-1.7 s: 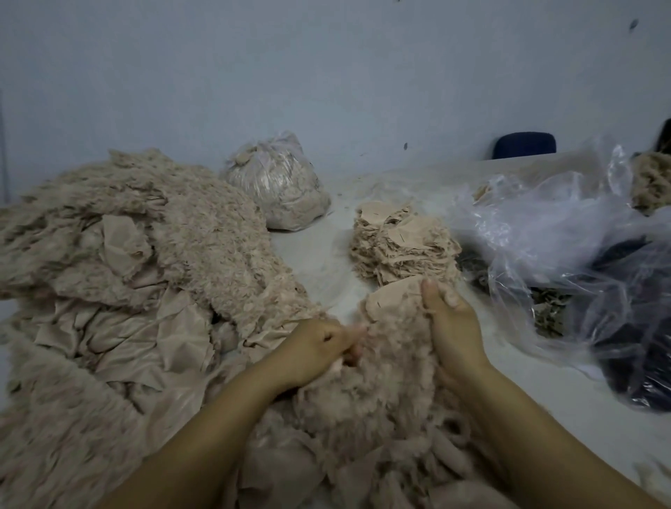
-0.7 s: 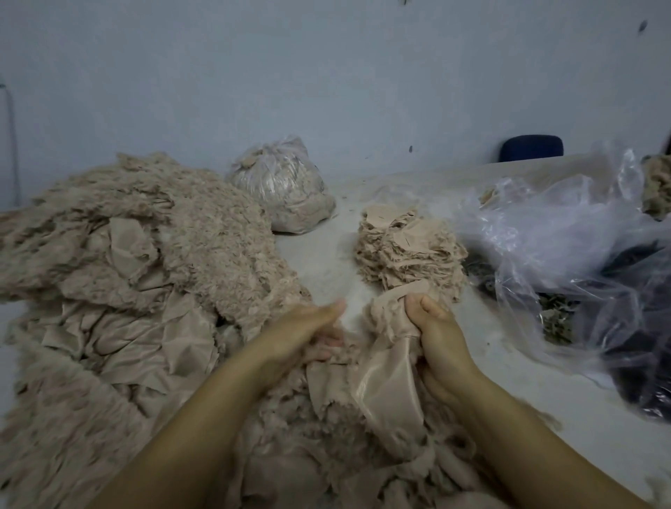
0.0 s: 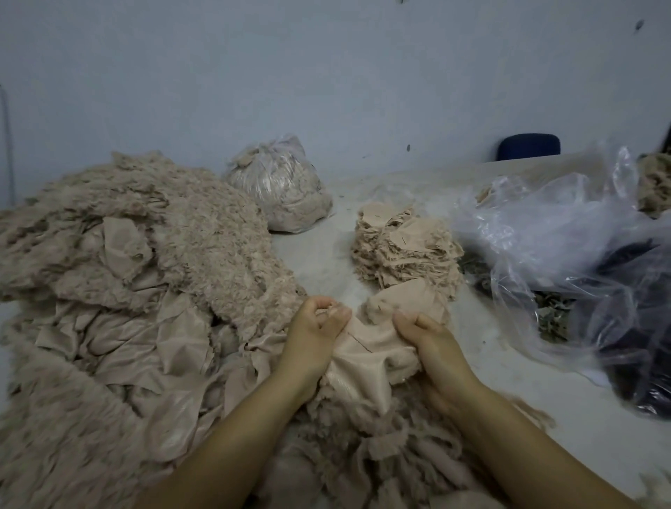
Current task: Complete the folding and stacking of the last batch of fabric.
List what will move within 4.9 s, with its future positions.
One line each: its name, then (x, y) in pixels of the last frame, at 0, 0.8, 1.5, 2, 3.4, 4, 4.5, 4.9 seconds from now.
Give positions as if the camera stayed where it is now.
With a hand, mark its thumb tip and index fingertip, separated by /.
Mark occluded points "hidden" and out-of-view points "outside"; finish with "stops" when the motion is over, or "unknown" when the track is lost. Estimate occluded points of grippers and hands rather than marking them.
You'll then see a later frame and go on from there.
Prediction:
beige furry pre-cut fabric sheet: (372, 446) (378, 438) (378, 435) (378, 435) (366, 459) (373, 461) (376, 451) (372, 444)
beige cut fabric piece: (369, 352) (409, 317) (379, 315) (369, 322) (414, 295) (414, 295) (414, 295) hidden
beige cut fabric piece: hidden (359, 395) (367, 400) (367, 400) (358, 389) (379, 357) (377, 343) (398, 324)
left hand: (346, 304)/(343, 303) (360, 345)/(360, 342) (393, 300)/(395, 300) (387, 298)/(381, 312) (354, 354)/(350, 352) (358, 306)/(358, 331) (354, 312)/(356, 335) (373, 318)/(372, 351)
right hand: (389, 313)/(387, 326) (454, 270)/(448, 289) (406, 271)/(362, 300) (417, 289)/(398, 292) (343, 360)/(365, 362) (384, 298)/(382, 317) (375, 313)/(375, 329) (402, 299)/(389, 305)

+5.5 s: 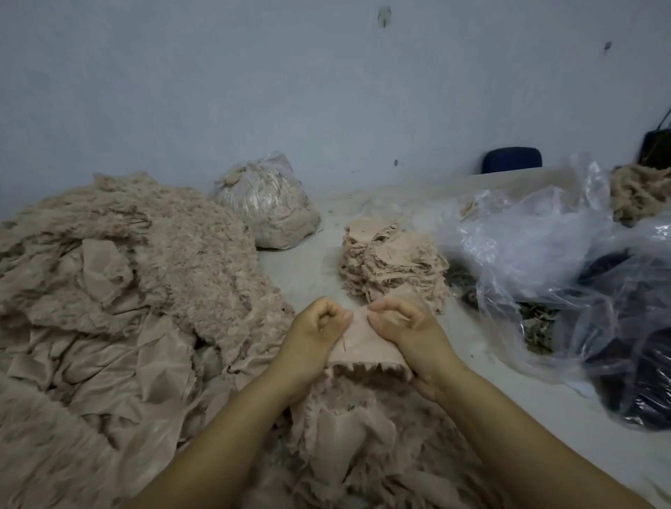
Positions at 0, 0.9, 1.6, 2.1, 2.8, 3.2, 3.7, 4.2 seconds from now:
beige furry pre-cut fabric sheet: (367, 451) (367, 451) (367, 451) (367, 451) (367, 451) (346, 428) outside outside
beige cut fabric piece: (365, 344) (377, 314) (381, 319) (377, 321) (380, 323) (397, 324) (402, 328) (402, 328)
beige cut fabric piece: (344, 441) (344, 441) (344, 441) (344, 441) (344, 441) (332, 435) (329, 455) (328, 471)
left hand: (350, 311)/(345, 326) (359, 306)/(361, 315) (371, 316)/(347, 326) (339, 313)/(347, 323) (359, 327)/(354, 344) (332, 337)/(324, 349) (317, 360)/(316, 381) (327, 366)/(325, 391)
right hand: (367, 317)/(365, 311) (390, 288)/(381, 271) (395, 299)/(385, 293) (399, 307)/(386, 300) (402, 310)/(389, 304) (413, 312)/(401, 304) (348, 347)/(370, 383) (341, 377)/(352, 400)

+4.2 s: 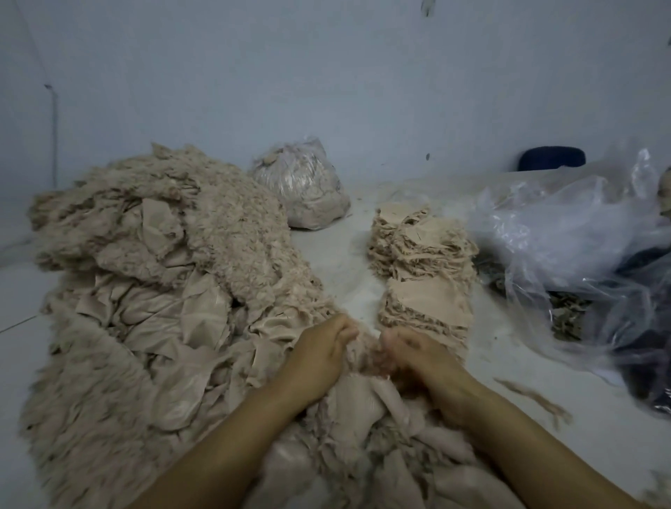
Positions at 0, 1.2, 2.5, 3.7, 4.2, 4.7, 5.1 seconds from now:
beige furry pre-cut fabric sheet: (377, 451) (388, 429) (392, 423) (383, 406) (404, 403) (404, 403) (374, 427)
beige cut fabric piece: (356, 404) (382, 362) (378, 349) (331, 297) (404, 300) (424, 285) (441, 283)
left hand: (355, 327)/(353, 347) (373, 299)/(374, 307) (360, 284)/(362, 304) (322, 268)/(331, 268) (405, 316)/(399, 315) (398, 289)/(389, 291) (362, 349)/(365, 346)
right hand: (371, 327)/(378, 355) (368, 337)/(370, 341) (409, 305)/(396, 296) (390, 329)/(392, 348) (403, 284)/(398, 289) (438, 273)/(451, 269) (378, 385)/(379, 373)

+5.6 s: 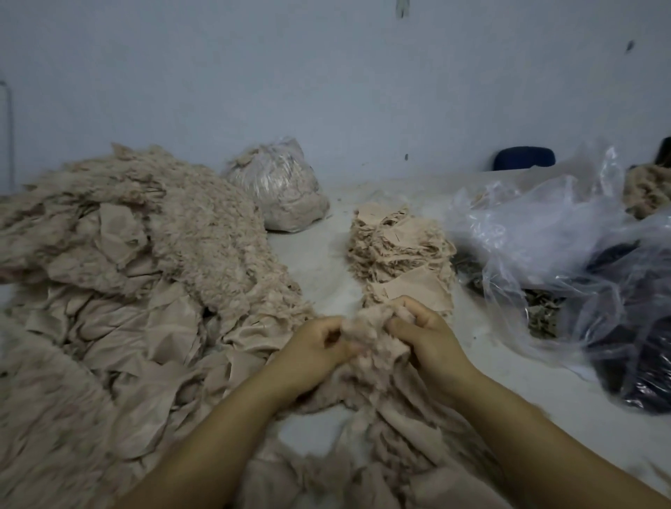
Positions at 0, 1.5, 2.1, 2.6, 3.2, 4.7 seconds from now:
beige furry pre-cut fabric sheet: (383, 436) (359, 412) (359, 412) (359, 412) (359, 412) (365, 428)
beige cut fabric piece: (374, 338) (331, 304) (375, 320) (365, 342) (416, 278) (412, 293)
left hand: (367, 339)/(370, 342) (316, 274)/(319, 280) (321, 341)/(328, 349) (377, 314)/(368, 322) (393, 252)/(389, 270) (332, 303)/(326, 313)
right hand: (379, 320)/(382, 324) (399, 325)/(397, 343) (394, 295)/(387, 294) (386, 326)/(403, 341) (444, 252)/(437, 258) (401, 313)/(411, 327)

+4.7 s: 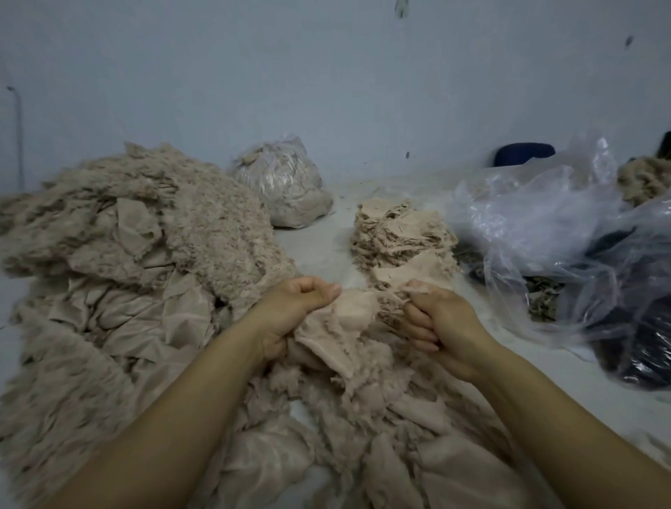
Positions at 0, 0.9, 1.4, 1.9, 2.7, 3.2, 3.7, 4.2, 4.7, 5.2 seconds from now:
beige furry pre-cut fabric sheet: (372, 409) (383, 422) (373, 435) (380, 416) (381, 389) (381, 389) (381, 389) (344, 421) (357, 418) (376, 417)
beige cut fabric piece: (338, 327) (321, 356) (357, 338) (387, 286) (393, 303) (369, 282) (412, 244) (422, 270) stops
beige cut fabric piece: hidden hidden hidden hidden hidden hidden hidden (338, 362) (350, 333) (369, 339)
left hand: (339, 288)/(334, 297) (342, 332)/(332, 330) (355, 282)/(346, 305) (392, 314)/(380, 315) (392, 267)/(389, 263) (349, 258)/(353, 261) (376, 231)/(383, 240) (334, 372)/(336, 370) (334, 281)/(336, 304) (339, 295)/(338, 316)
right hand: (406, 298)/(416, 309) (397, 354)/(386, 344) (346, 302)/(347, 320) (401, 271)/(393, 280) (394, 255)/(380, 261) (372, 344)/(380, 347) (425, 236)/(423, 244) (331, 370)/(350, 364) (368, 299)/(372, 312) (384, 297)/(376, 305)

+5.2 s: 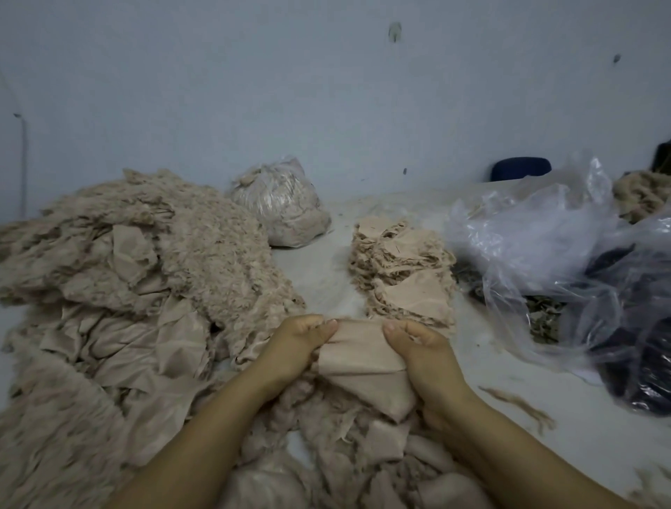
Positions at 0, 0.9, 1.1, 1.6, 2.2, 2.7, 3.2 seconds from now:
beige cut fabric piece: (367, 365) (366, 318) (376, 322) (371, 341) (404, 355) (390, 347) (415, 290)
left hand: (335, 320)/(334, 341) (345, 277)/(348, 304) (362, 284)/(377, 316) (351, 304)/(347, 334) (362, 334)/(352, 325) (388, 325)/(392, 315) (383, 280)/(381, 294)
right hand: (381, 322)/(373, 330) (345, 334)/(359, 315) (374, 303)/(368, 323) (370, 293)/(353, 314) (403, 317)/(406, 317) (385, 309)/(403, 313) (430, 258)/(431, 274)

